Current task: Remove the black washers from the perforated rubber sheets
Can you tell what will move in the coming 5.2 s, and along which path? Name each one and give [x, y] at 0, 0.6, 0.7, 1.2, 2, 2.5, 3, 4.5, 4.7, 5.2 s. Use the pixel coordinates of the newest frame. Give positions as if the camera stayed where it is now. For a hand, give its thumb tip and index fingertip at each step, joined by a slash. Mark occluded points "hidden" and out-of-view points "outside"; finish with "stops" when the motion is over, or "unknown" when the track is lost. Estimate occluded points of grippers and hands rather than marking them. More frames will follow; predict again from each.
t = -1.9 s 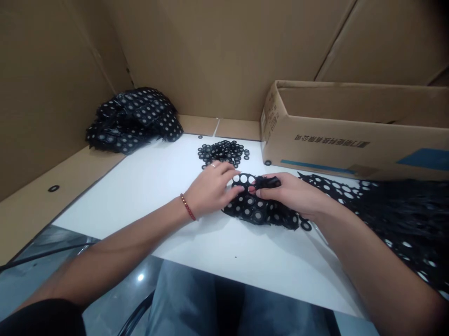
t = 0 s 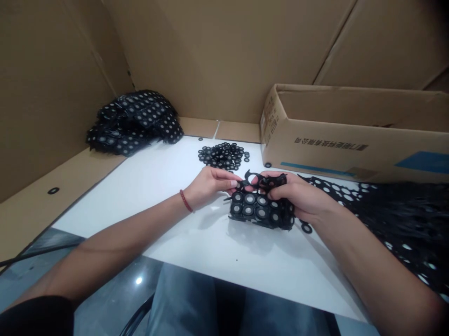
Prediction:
left hand: [238, 184]/[241, 181] [245, 198]/[241, 191] [247, 204]/[242, 196] [241, 194]/[250, 198] [245, 192]/[246, 179] [229, 172]/[233, 171] [254, 203]/[251, 191] [250, 199]/[248, 186] [250, 200]/[250, 195] [227, 170]/[227, 161]
right hand: [270, 199]/[254, 181] [266, 199]/[252, 186] [267, 200]/[250, 183] [268, 198]/[254, 180] [261, 193]/[256, 180] [264, 191]/[261, 178] [255, 189]/[252, 182] [252, 184]/[251, 182] [251, 186]/[250, 183] [255, 178]/[254, 179]

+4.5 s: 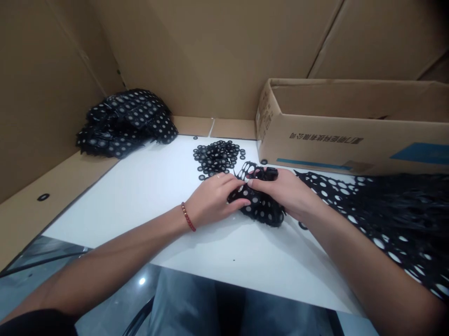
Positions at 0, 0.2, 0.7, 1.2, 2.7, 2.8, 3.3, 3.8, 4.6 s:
black perforated rubber sheet: [260, 196] [259, 199] [256, 194] [257, 199] [256, 191] [254, 191] [244, 195] [242, 197] [247, 191]
left hand: [246, 198]/[244, 185] [246, 199]/[246, 194] [222, 169]/[222, 159] [242, 190]/[241, 188] [240, 190]/[245, 178] [236, 187]/[242, 176] [226, 169]/[228, 182] [220, 169]/[225, 167] [238, 192]/[242, 182]
right hand: [248, 182]/[247, 180] [246, 184]/[246, 181] [250, 176]/[250, 177] [244, 187]/[246, 180] [248, 178]/[252, 172] [245, 181]/[248, 174] [241, 191]/[244, 190] [239, 187]/[244, 191] [243, 191]/[243, 187]

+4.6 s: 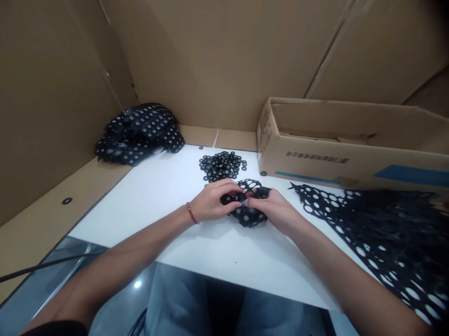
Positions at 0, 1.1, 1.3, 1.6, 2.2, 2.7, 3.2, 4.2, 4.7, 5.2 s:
left hand: [240, 205]/[244, 196] [229, 199]/[240, 196] [227, 199]/[239, 195] [229, 195]/[238, 194] [229, 198]/[238, 198] [232, 198]/[237, 196] [223, 180]/[229, 179] [235, 199]/[237, 194] [232, 191]/[232, 186] [150, 236]/[151, 223]
right hand: [244, 204]/[244, 200] [239, 202]/[239, 204] [238, 201]/[239, 202] [239, 202]/[240, 199] [244, 206]/[242, 207] [242, 206]/[245, 200] [238, 200]/[242, 196] [237, 193]/[236, 188] stops

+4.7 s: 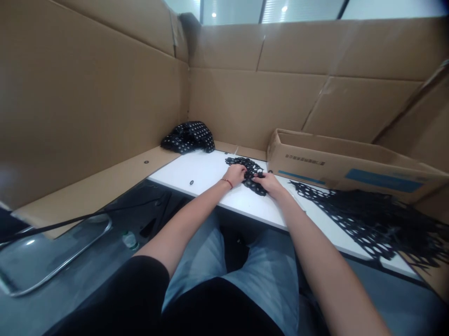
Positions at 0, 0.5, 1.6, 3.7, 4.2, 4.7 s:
left hand: [248, 172]/[248, 170] [197, 182]/[196, 179] [243, 170]/[245, 164] [238, 166]/[243, 163] [252, 178]/[253, 176] [242, 168]/[240, 164]

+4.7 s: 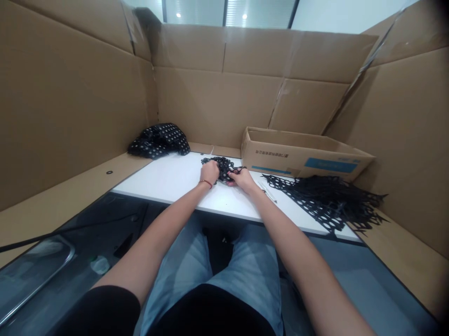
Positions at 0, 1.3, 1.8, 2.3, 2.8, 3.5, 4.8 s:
black perforated rubber sheet: [228, 174] [228, 172] [227, 157] [234, 160] [231, 174] [241, 179] [245, 179]
left hand: [219, 168]/[217, 164] [210, 164]/[207, 161] [217, 168]/[212, 157] [204, 163]/[205, 160] [211, 161]/[209, 160] [216, 172]/[219, 164] [221, 175]/[225, 171]

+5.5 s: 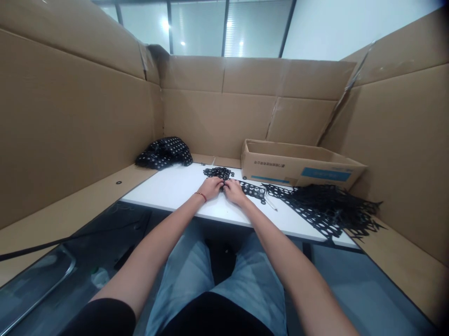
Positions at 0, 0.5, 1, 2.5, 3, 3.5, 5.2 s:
left hand: [224, 184]/[224, 182] [213, 177]/[213, 170] [224, 189]/[224, 187] [223, 185]/[225, 183] [217, 180]/[214, 176] [222, 183]/[225, 178] unknown

